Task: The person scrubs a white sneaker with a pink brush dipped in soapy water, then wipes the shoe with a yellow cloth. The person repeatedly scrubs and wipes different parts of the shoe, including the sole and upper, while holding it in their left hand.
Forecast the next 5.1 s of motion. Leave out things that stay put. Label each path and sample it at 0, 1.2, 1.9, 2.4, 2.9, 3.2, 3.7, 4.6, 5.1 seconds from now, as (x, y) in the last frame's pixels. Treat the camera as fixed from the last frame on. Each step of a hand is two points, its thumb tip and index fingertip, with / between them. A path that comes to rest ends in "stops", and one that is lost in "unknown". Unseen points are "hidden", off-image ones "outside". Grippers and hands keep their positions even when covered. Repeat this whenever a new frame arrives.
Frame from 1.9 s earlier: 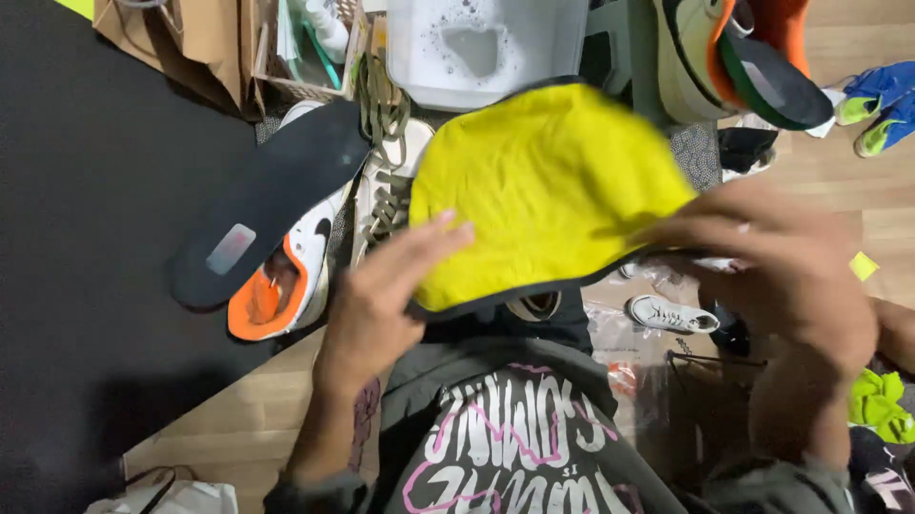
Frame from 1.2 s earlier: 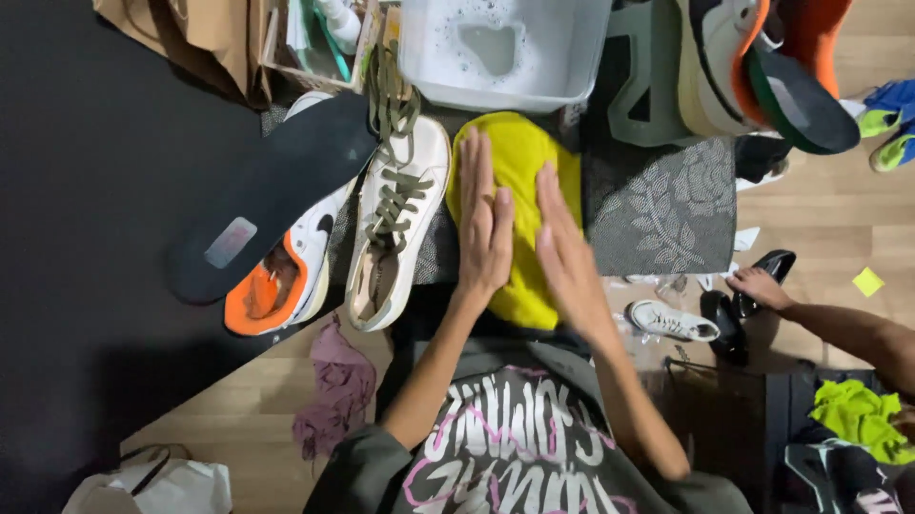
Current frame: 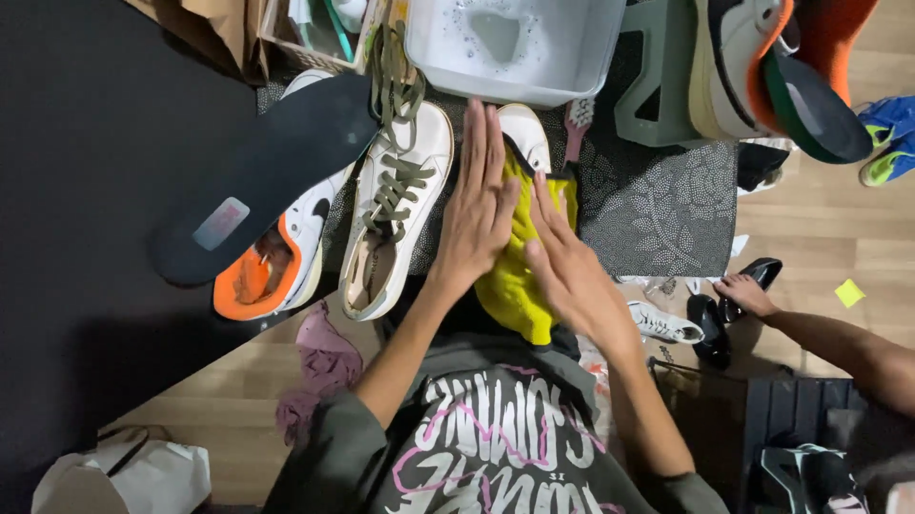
yellow cloth: (522, 250) (544, 253) (618, 199) (526, 231) (748, 296) (646, 252) (624, 243) (596, 229) (602, 237)
white sneaker without laces: (526, 157) (526, 157) (526, 157) (526, 157) (526, 157) (526, 157) (526, 215) (512, 208) (520, 215)
left hand: (512, 176)/(495, 110) (507, 308)/(510, 309) (528, 335)/(531, 338) (547, 314)/(542, 292) (530, 316)/(525, 310) (561, 265)/(537, 206) (518, 219)/(521, 195) (510, 230)/(499, 214) (529, 199)/(536, 178)
right hand: (524, 239)/(527, 181) (525, 304)/(520, 224) (676, 192)/(708, 168) (546, 288)/(500, 265) (862, 238)/(863, 258) (676, 252)/(735, 190) (652, 236)/(681, 196) (568, 214)/(573, 199) (571, 218)/(578, 201)

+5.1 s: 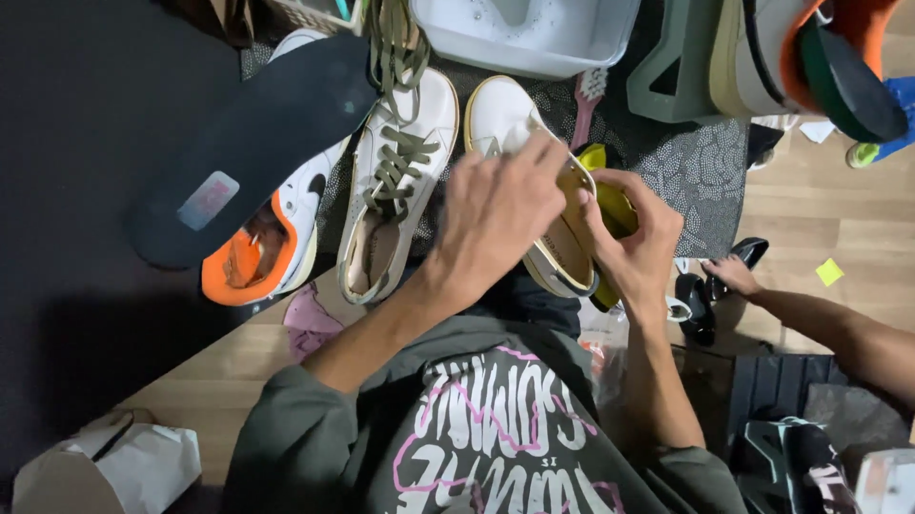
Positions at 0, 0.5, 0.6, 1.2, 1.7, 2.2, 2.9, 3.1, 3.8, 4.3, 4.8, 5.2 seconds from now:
yellow cloth: (612, 214) (621, 201) (653, 186) (583, 150) (665, 173) (621, 161) (568, 132) (540, 121) (591, 157) (540, 119) (666, 187) (552, 156)
white sneaker without laces: (533, 188) (542, 184) (536, 175) (526, 165) (537, 127) (533, 148) (536, 151) (524, 154) (518, 151) (507, 181) (504, 183) (486, 186)
left hand: (537, 173)/(545, 150) (518, 107)/(513, 87) (516, 108)/(515, 95) (480, 89)/(486, 136) (566, 185)/(519, 99) (600, 261)/(541, 209) (528, 272)/(538, 230) (522, 278)/(533, 236) (527, 264)/(528, 247) (530, 291)/(511, 282) (501, 249)/(573, 238) (463, 243)/(547, 286)
right hand: (580, 193)/(588, 176) (621, 192)/(649, 167) (663, 195)/(718, 166) (621, 168)/(620, 150) (733, 183)/(726, 159) (660, 154)/(662, 123) (510, 171)/(487, 129) (518, 177)/(501, 148) (627, 172)/(611, 157) (513, 174)/(486, 134) (784, 173)/(779, 155) (541, 189)/(537, 135)

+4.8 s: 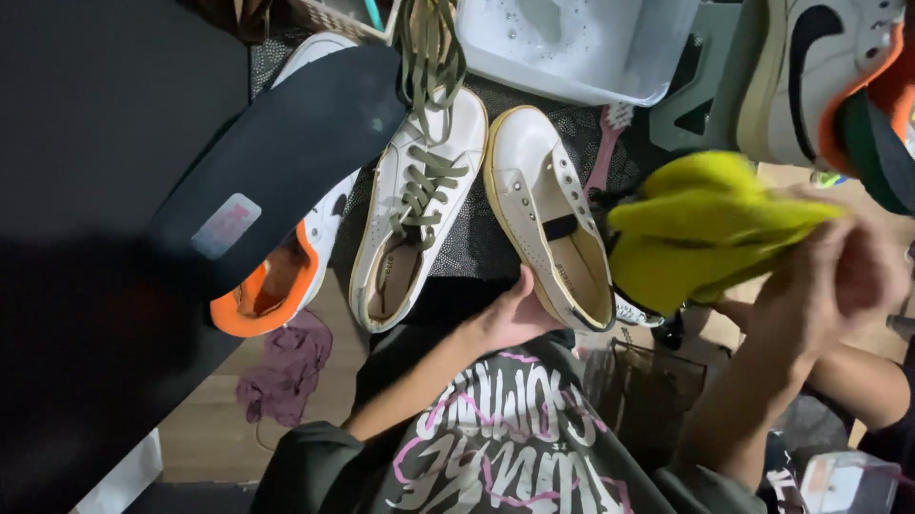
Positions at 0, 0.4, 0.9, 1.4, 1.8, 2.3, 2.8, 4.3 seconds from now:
yellow cloth: (701, 228) (594, 190) (579, 248) (562, 223) (547, 237) (529, 282) (549, 308) (759, 353)
white sneaker without laces: (549, 217) (537, 227) (518, 226) (504, 233) (490, 227) (478, 227) (491, 249) (652, 385)
left hand: (527, 274)/(591, 261) (489, 265)/(573, 316) (435, 242)/(555, 315) (434, 311)/(525, 307) (423, 328)/(514, 306) (418, 311)/(508, 322) (427, 293)/(480, 364) outside/(584, 313)
right hand: (823, 231)/(818, 212) (581, 223)/(579, 167) (571, 270)/(610, 228) (568, 193)/(563, 153) (552, 218)/(551, 208) (528, 271)/(522, 266) (560, 295)/(554, 278) (729, 342)/(776, 345)

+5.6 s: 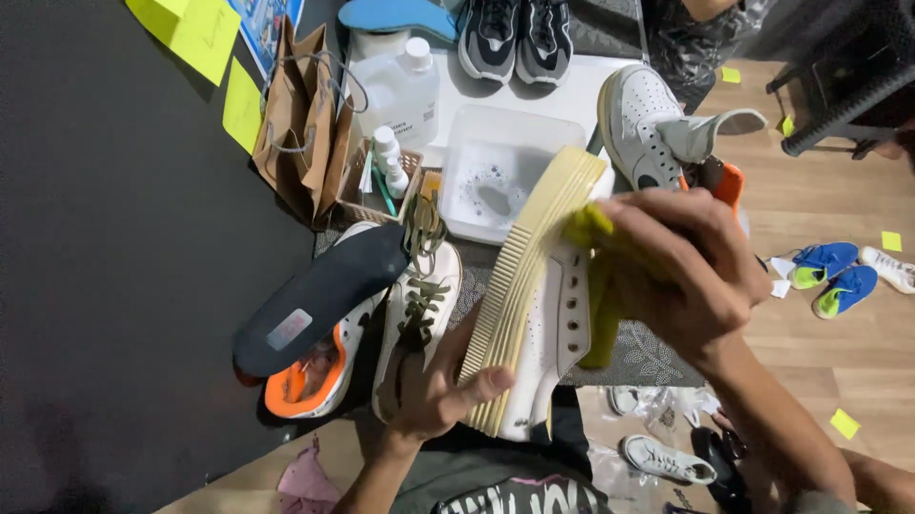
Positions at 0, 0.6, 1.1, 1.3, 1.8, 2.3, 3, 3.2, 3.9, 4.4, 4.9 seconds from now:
yellow cloth: (598, 278) (581, 337) (588, 279) (536, 350) (541, 383) (511, 377) (575, 314) (506, 354) (497, 334) (494, 325) (534, 360)
white sneaker without laces: (538, 293) (528, 274) (531, 292) (535, 280) (531, 269) (518, 275) (514, 282) (468, 239) (433, 193) (413, 198) (399, 195)
left hand: (507, 379)/(523, 296) (506, 376)/(502, 272) (510, 385)/(493, 284) (517, 377)/(483, 277) (512, 374)/(471, 271) (499, 392)/(476, 284) (481, 392)/(488, 302) (443, 352)/(430, 294) (422, 293)/(422, 235) (397, 272)/(417, 264) (389, 268)/(415, 233)
right hand: (587, 249)/(592, 229) (562, 293)/(546, 288) (581, 263)/(567, 254) (540, 345)/(524, 316) (540, 349)/(541, 328) (524, 378)/(506, 381) (558, 281)/(561, 274) (521, 357)/(499, 333) (510, 324)/(484, 305) (511, 321)/(496, 300) (557, 330)/(549, 311)

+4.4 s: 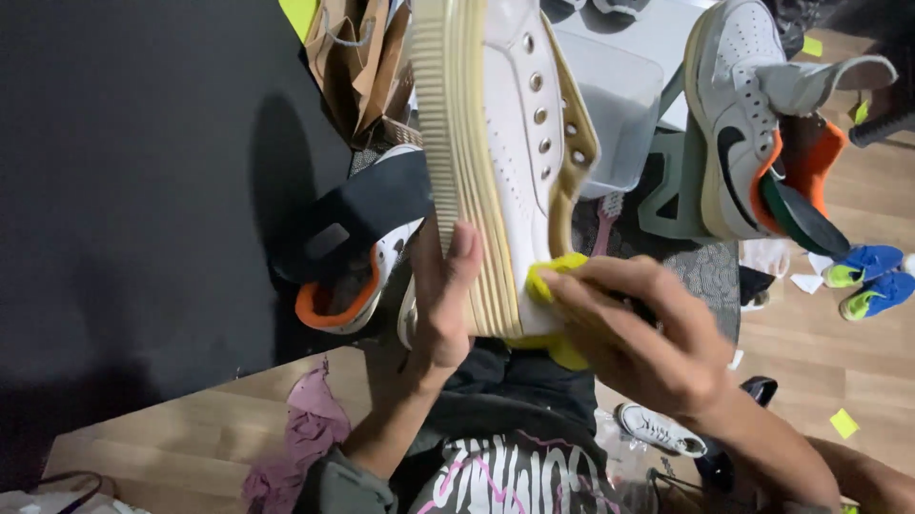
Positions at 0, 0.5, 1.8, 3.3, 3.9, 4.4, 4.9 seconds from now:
yellow cloth: (558, 307) (589, 348) (584, 327) (530, 335) (622, 265) (603, 293) hidden
white sneaker without laces: (497, 150) (486, 143) (538, 209) (518, 246) (519, 280) (494, 268) (537, 307)
left hand: (468, 231)/(484, 226) (465, 225)/(489, 190) (502, 257)/(520, 209) (422, 262)/(465, 260) (443, 330)/(498, 307) (436, 348)/(477, 304) (515, 409)/(521, 318)
right hand: (574, 306)/(568, 280) (627, 323)/(629, 303) (570, 389)/(574, 384) (671, 347)/(662, 338) (669, 212)/(691, 197) (653, 261)/(678, 232) (597, 343)/(594, 316)

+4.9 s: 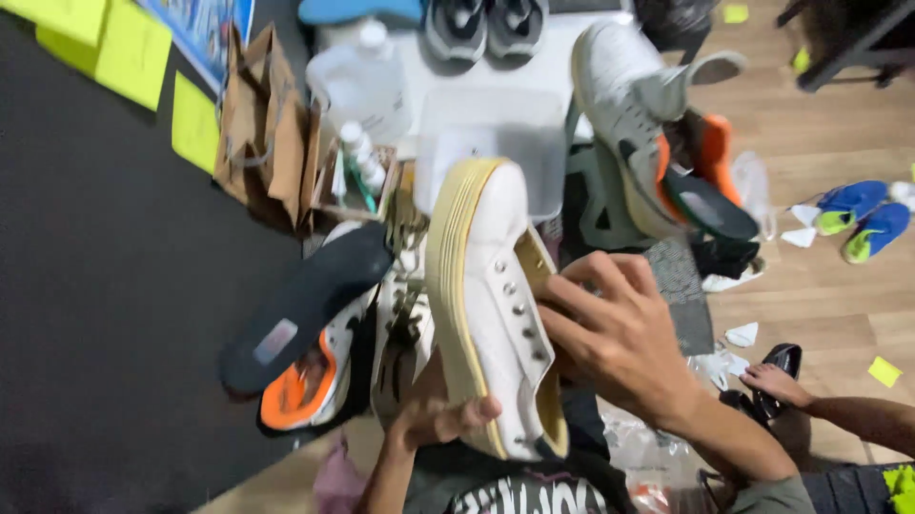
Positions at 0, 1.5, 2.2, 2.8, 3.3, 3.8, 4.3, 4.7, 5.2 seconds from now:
white sneaker without laces: (495, 307) (470, 331) (443, 338) (482, 324) (469, 341) (469, 330) (480, 315) stops
pink brush: (556, 258) (556, 258) (556, 258) (556, 258) (549, 260) (595, 250) (503, 136) (481, 171) (492, 186)
left hand: (492, 409)/(486, 320) (414, 341)/(465, 300) (394, 359)/(421, 329) (457, 346)/(469, 324) (441, 361)/(451, 343) (436, 340)/(437, 324) (463, 311)/(458, 302) (476, 310)/(466, 303) (467, 308)/(461, 301)
right hand: (543, 328)/(530, 304) (515, 396)/(508, 382) (555, 383)/(554, 376) (548, 290)/(560, 272) (551, 285)/(560, 265) (598, 277)/(582, 292) (517, 153)/(499, 145) (489, 177)/(480, 172) (492, 182)/(495, 184)

